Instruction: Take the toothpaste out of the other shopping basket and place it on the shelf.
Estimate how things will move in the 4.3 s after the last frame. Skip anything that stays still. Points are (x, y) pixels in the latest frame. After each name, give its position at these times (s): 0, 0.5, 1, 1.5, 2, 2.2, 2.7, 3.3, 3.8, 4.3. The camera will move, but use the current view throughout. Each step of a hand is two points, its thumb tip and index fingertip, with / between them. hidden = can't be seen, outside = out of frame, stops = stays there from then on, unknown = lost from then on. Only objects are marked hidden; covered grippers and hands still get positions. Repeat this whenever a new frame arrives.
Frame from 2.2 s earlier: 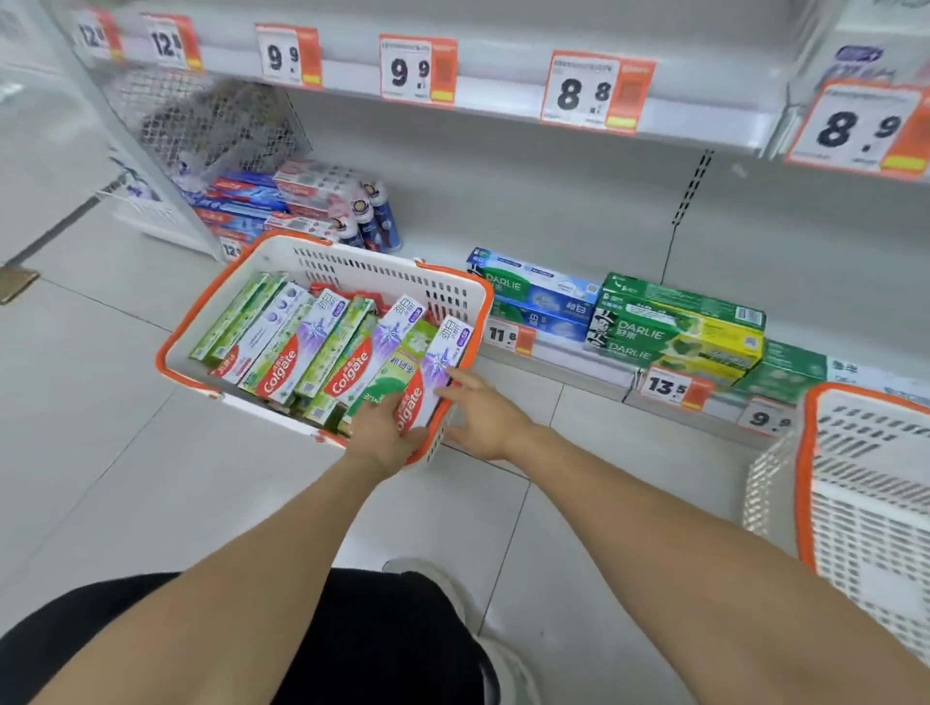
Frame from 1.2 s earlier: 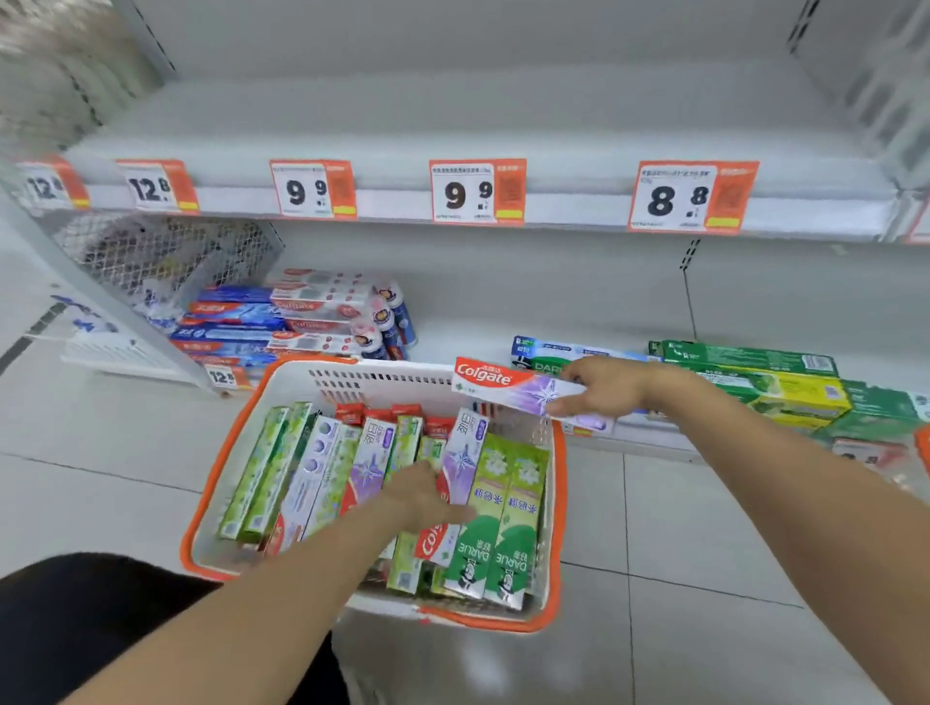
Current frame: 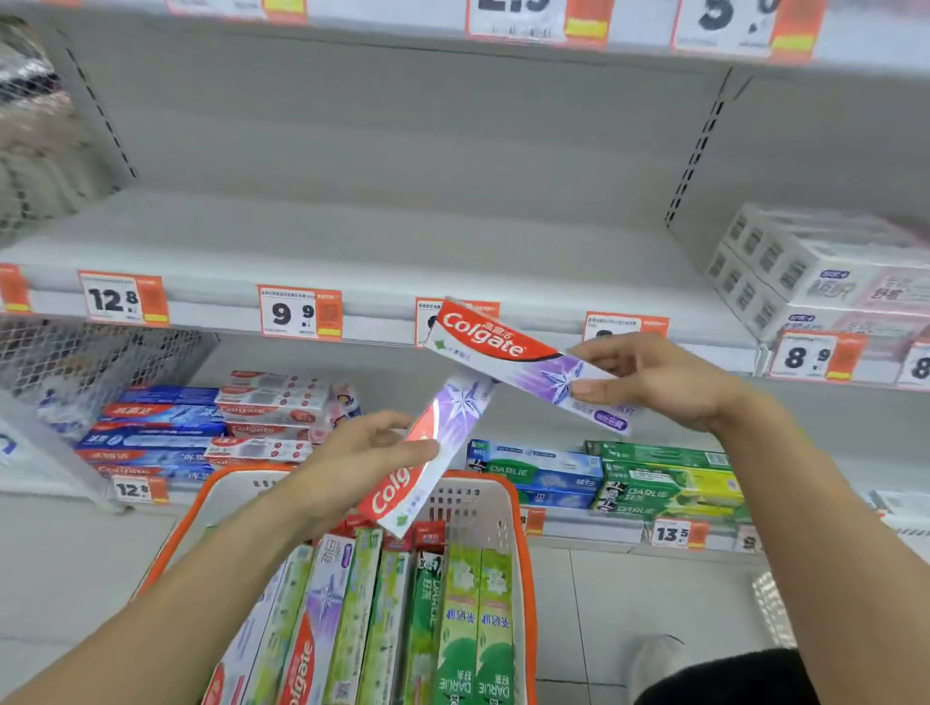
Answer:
purple and red Colgate toothpaste box: (530, 366) (569, 251) (625, 295) (647, 302) (645, 300) (641, 308) (654, 302) (668, 296) (671, 304) (669, 312)
purple and red Colgate toothpaste box: (429, 451) (447, 364) (478, 350) (582, 252) (641, 260) (645, 274) (674, 270) (687, 268) (687, 270) (662, 294)
left hand: (443, 446)/(435, 427) (450, 374)/(435, 360) (481, 369)/(458, 346) (567, 275)/(546, 252) (628, 284)/(606, 258) (627, 288)/(609, 272) (627, 306)/(595, 262) (630, 298)/(598, 260) (602, 306)/(592, 262) (384, 594)/(359, 577)
right hand: (569, 398)/(555, 373) (598, 282)/(597, 246) (657, 307)/(648, 276) (665, 310)/(660, 288) (669, 308)/(680, 254) (667, 310)/(670, 272) (653, 312)/(653, 271) (671, 310)/(669, 280) (675, 302)/(670, 269) (448, 575)/(440, 528)

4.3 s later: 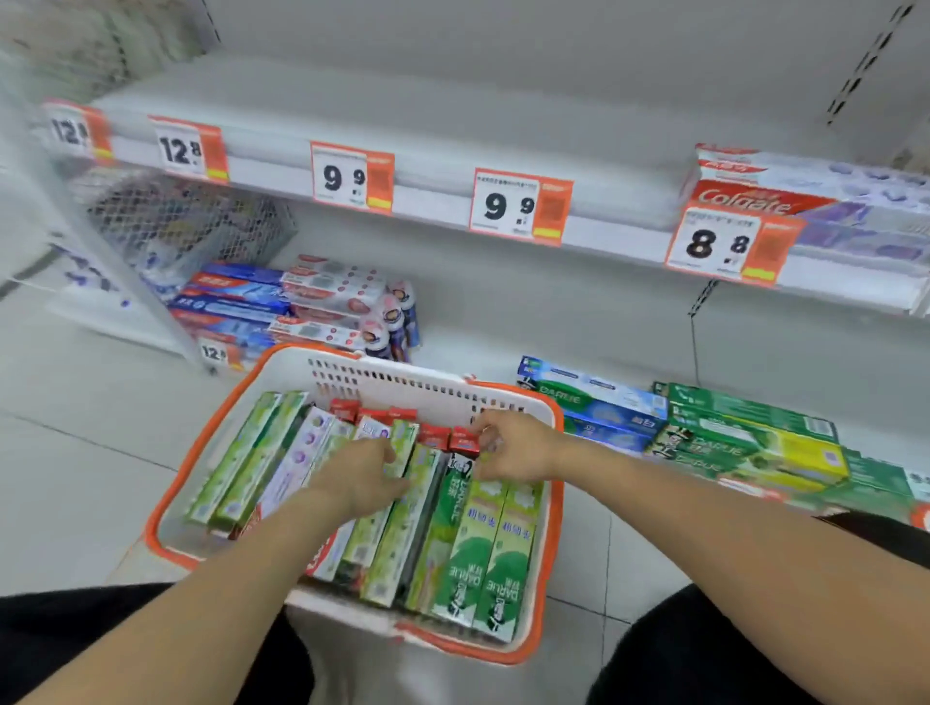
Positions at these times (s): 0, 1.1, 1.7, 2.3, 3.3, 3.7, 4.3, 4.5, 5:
purple and red Colgate toothpaste box: (349, 501) (358, 426) (444, 406) (447, 422) (807, 87) (889, 122) (892, 109) outside outside
purple and red Colgate toothpaste box: (291, 468) hidden (292, 470) (317, 430) (506, 155) (606, 173) (671, 245) (666, 261) (788, 153)
left hand: (407, 481)/(387, 462) (345, 482)/(334, 423) (306, 507)/(265, 478) (313, 461)/(310, 461) (500, 197)/(483, 172) (606, 212)/(573, 187) (630, 289)/(624, 227) (624, 309)/(638, 239) (724, 146)/(664, 86)
right hand: (471, 477)/(471, 432) (385, 387)/(394, 379) (465, 365)/(474, 367) (460, 369)/(479, 374) outside/(907, 114) outside outside (710, 276)/(716, 190) (895, 168)/(900, 142)

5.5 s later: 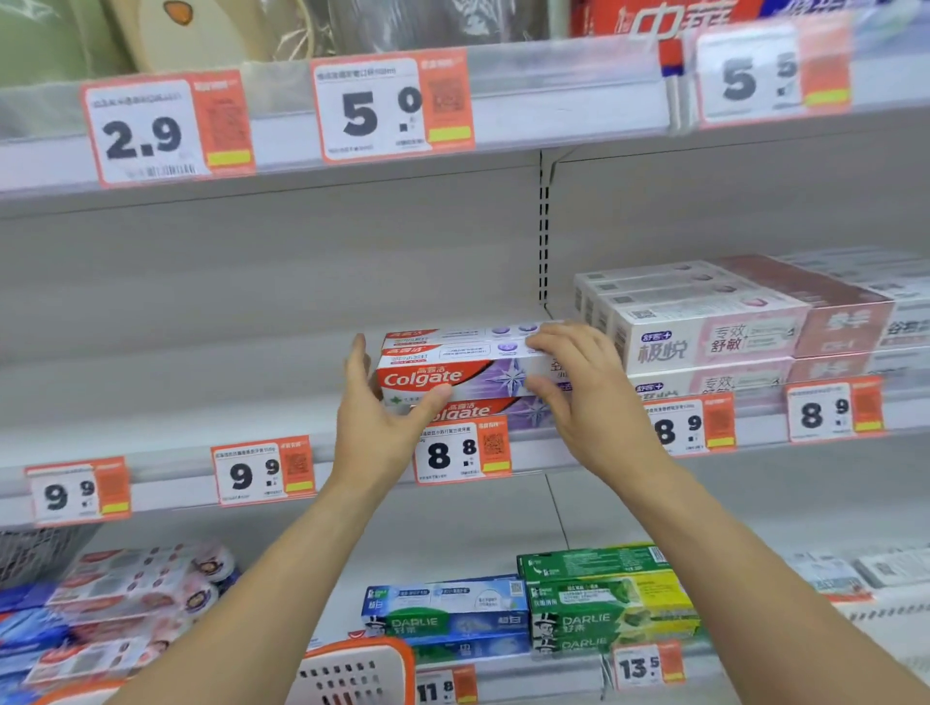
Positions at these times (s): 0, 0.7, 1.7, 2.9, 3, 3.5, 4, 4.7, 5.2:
purple and red Colgate toothpaste box: (480, 371) (494, 369) (500, 368) (515, 364) stops
green Darlie toothpaste box: hidden hidden hidden outside outside outside outside outside (251, 671)
left hand: (447, 389)/(368, 334) (431, 402)/(416, 349) (429, 396)/(431, 382) outside outside outside outside outside outside
right hand: (532, 379)/(533, 345) (537, 407)/(539, 336) (517, 404)/(520, 340) outside outside outside outside/(317, 662) outside/(429, 679) (349, 620)/(340, 623)

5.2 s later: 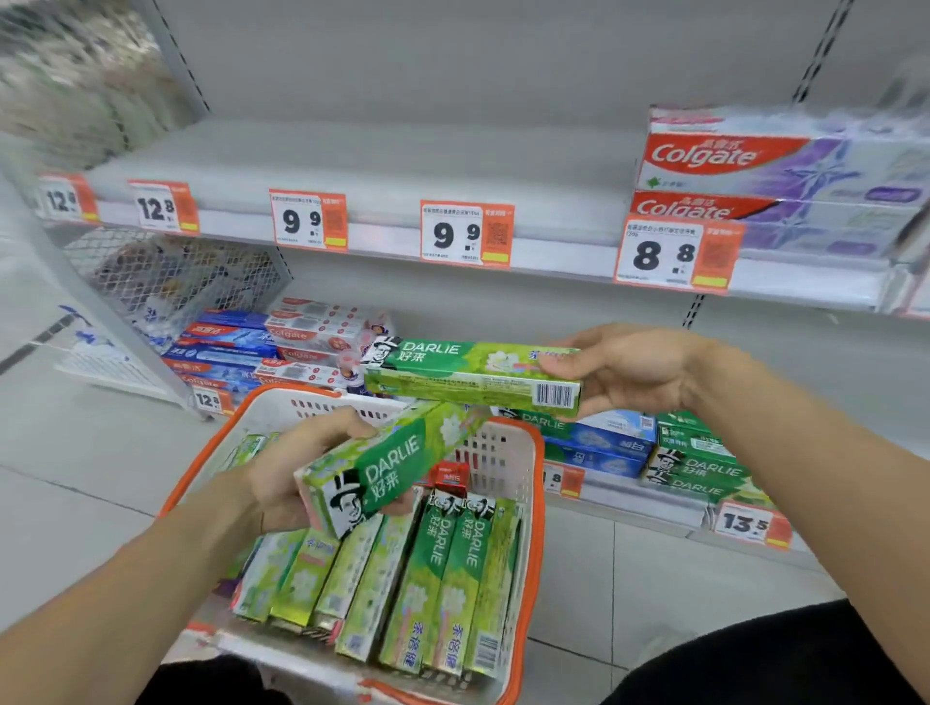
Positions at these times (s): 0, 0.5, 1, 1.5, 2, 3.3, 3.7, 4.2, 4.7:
green Darlie toothpaste box: (472, 375) (408, 280) (475, 140) (484, 186) (457, 178) (460, 181) (486, 186) (505, 191) (536, 201)
green Darlie toothpaste box: (389, 465) (357, 395) (308, 308) (342, 190) (461, 124) (466, 155) (496, 158) (523, 161) (535, 162)
left hand: (388, 449)/(416, 460) (384, 397)/(400, 375) (338, 303)/(348, 310) (355, 251)/(328, 192) (451, 153)/(459, 94) (433, 180)/(414, 146) (456, 193)/(438, 158) (464, 201)/(454, 156) (414, 189)/(408, 175)
right hand: (546, 369)/(525, 376) (495, 303)/(473, 296) (520, 155)/(530, 107) (525, 181)/(520, 155) (502, 154)/(512, 89) (507, 189)/(519, 154) (537, 199)/(540, 160) (550, 206)/(555, 165) (516, 213)/(503, 200)

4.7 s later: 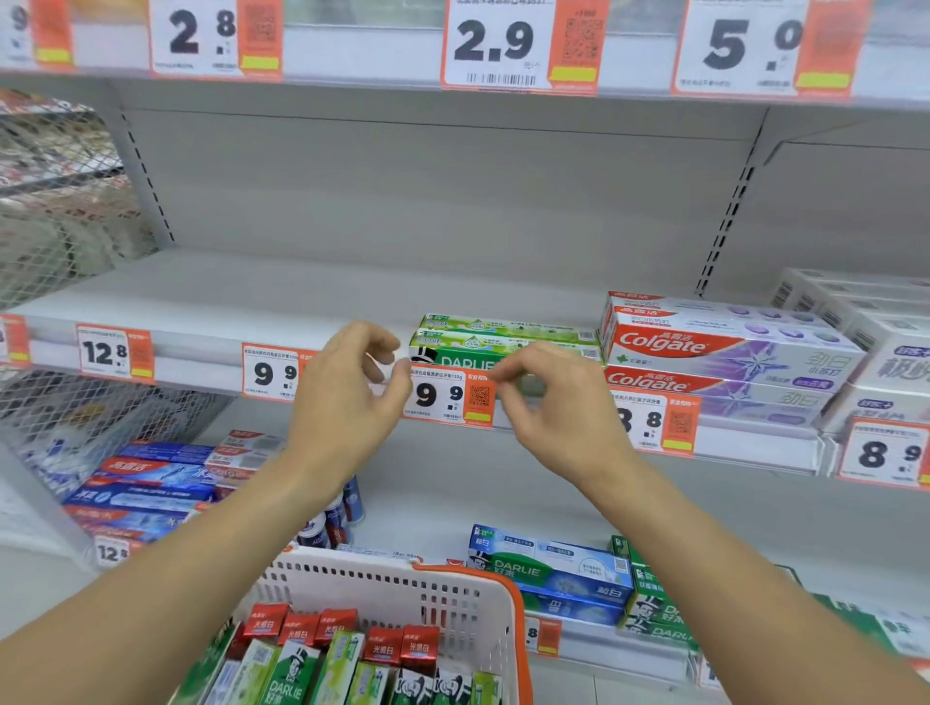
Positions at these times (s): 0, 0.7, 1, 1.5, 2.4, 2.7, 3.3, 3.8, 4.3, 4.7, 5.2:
green Darlie toothpaste box: (450, 686) (450, 686) outside outside outside (450, 654) (435, 580) (407, 415) (400, 390) (451, 245) (503, 311)
green Darlie toothpaste box: hidden outside outside outside outside (349, 688) (368, 558) (334, 453) (347, 423) (374, 408) (387, 393)
left hand: (406, 362)/(401, 350) outside outside outside outside outside/(332, 703) (437, 585)/(434, 543) (396, 434)/(388, 413) (404, 391)/(373, 394) (394, 397)/(378, 398) (418, 399)/(395, 378)
right hand: (503, 386)/(491, 375) outside/(389, 684) outside/(434, 650) outside/(428, 690) (407, 631)/(417, 600) (432, 559)/(437, 524) (412, 453)/(431, 443) (422, 497)/(410, 422) (416, 405)/(424, 402) (464, 265)/(476, 234) (516, 319)/(514, 309)

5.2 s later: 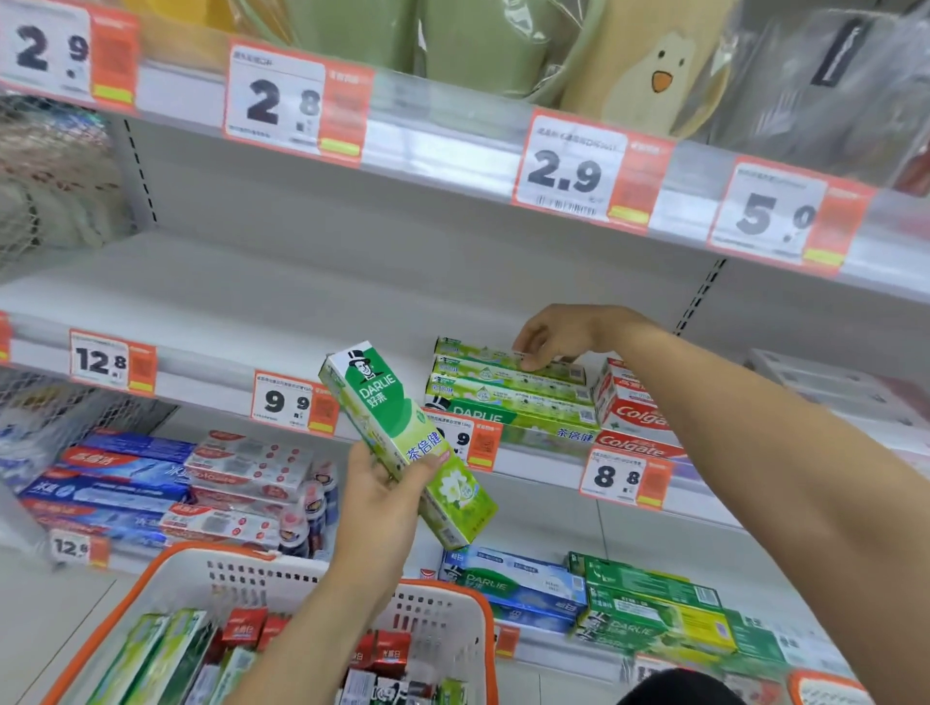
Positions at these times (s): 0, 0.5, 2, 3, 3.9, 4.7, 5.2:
green Darlie toothpaste box: (408, 445) (413, 446) (497, 287) (520, 344) stops
green Darlie toothpaste box: hidden hidden hidden hidden outside (413, 648) (433, 626)
green Darlie toothpaste box: hidden hidden hidden hidden outside (366, 596) (392, 572)
left hand: (441, 457)/(417, 431) (441, 459)/(420, 431) (451, 424)/(415, 362) (418, 429)/(422, 382) outside (374, 683)/(374, 622) (430, 649)/(391, 587)
right hand: (519, 368)/(516, 355) (505, 344)/(507, 324) (513, 301)/(517, 267) (501, 334)/(501, 306) outside/(413, 673) (400, 621)/(411, 590) (414, 582)/(417, 562)

